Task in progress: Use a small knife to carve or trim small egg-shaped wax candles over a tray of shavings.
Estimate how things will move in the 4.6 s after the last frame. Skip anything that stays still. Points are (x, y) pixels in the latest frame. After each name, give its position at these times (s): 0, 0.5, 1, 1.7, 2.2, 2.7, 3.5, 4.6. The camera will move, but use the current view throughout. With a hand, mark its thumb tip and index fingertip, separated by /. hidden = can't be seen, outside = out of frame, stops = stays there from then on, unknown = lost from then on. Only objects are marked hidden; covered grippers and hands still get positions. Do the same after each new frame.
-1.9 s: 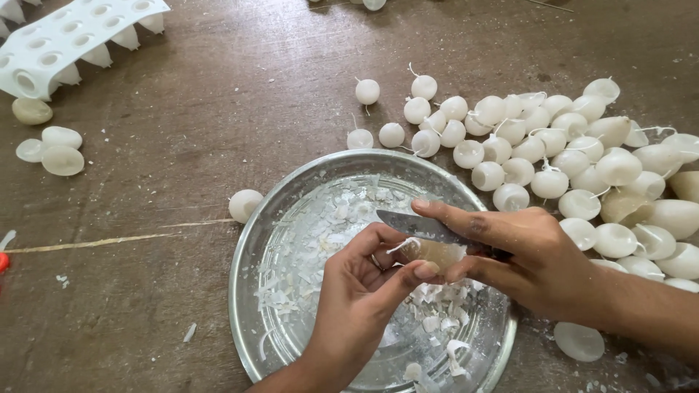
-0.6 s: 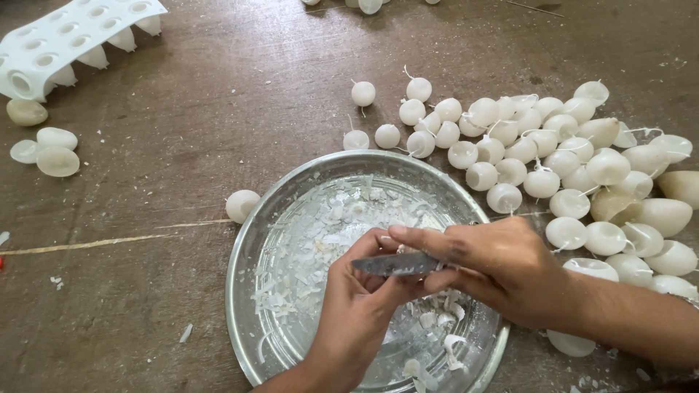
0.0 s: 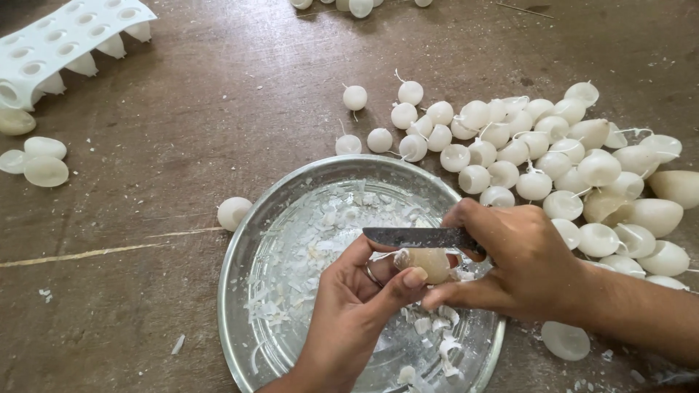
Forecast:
small knife with blue handle: (437, 238) (427, 247) (420, 273) (420, 245) (417, 252) (415, 245) (412, 262) (416, 246)
beige egg-shaped wax candle: (426, 264) (423, 260) (418, 244) (421, 265) (418, 259) (413, 260) stops
left hand: (418, 270)/(418, 246) (410, 262)/(414, 255) (403, 259)/(410, 258) (401, 257)/(418, 240) (400, 256)/(414, 236) (396, 251)/(411, 239) (393, 243)/(410, 267) (401, 257)/(428, 252)
right hand: (430, 305)/(442, 227) (424, 300)/(455, 251) (422, 296)/(455, 254) (418, 306)/(446, 253) (417, 304)/(446, 254) (421, 297)/(443, 253) (414, 301)/(446, 256) (421, 288)/(429, 253)

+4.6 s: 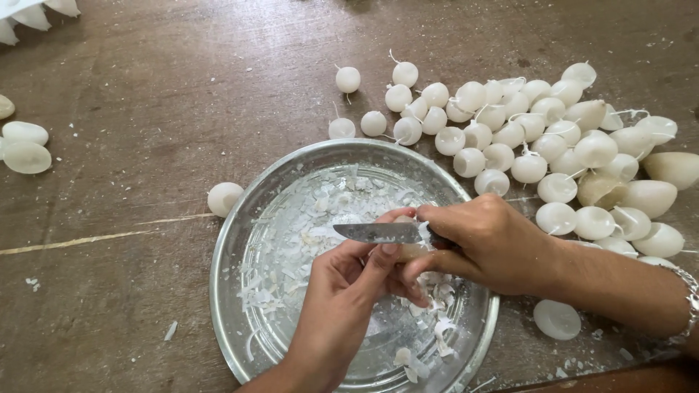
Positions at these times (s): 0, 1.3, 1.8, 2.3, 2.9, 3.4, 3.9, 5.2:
small knife with blue handle: (410, 233) (415, 230) (419, 212) (418, 236) (426, 201) (515, 163) (464, 210) (455, 196)
beige egg-shaped wax candle: (407, 242) (353, 214) (358, 221) (372, 218) (383, 233) (355, 207) (369, 218) (398, 240)
left hand: (395, 244)/(422, 238) (333, 211)/(359, 188) (343, 216)/(371, 201) (372, 219)/(384, 213) (400, 252)/(387, 212) (343, 199)/(368, 205) (385, 240)/(371, 194) (404, 259)/(403, 231)
right hand: (415, 275)/(423, 239) (418, 242)/(440, 225) (432, 220)/(428, 211) (432, 239)/(418, 217) (443, 219)/(412, 185) (513, 116)/(471, 131) (452, 195)/(444, 207) (456, 233)/(470, 222)

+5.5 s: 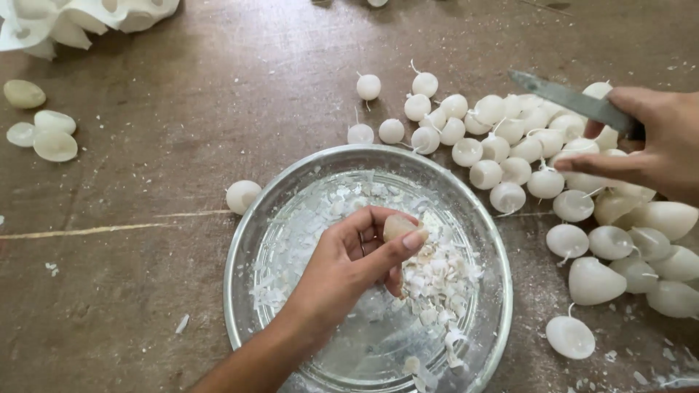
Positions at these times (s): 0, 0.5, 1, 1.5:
small knife with blue handle: (601, 111) (566, 116) (684, 133) outside
right hand: (559, 171)/(600, 141) (552, 150)/(572, 121) (679, 188)/(698, 149) outside

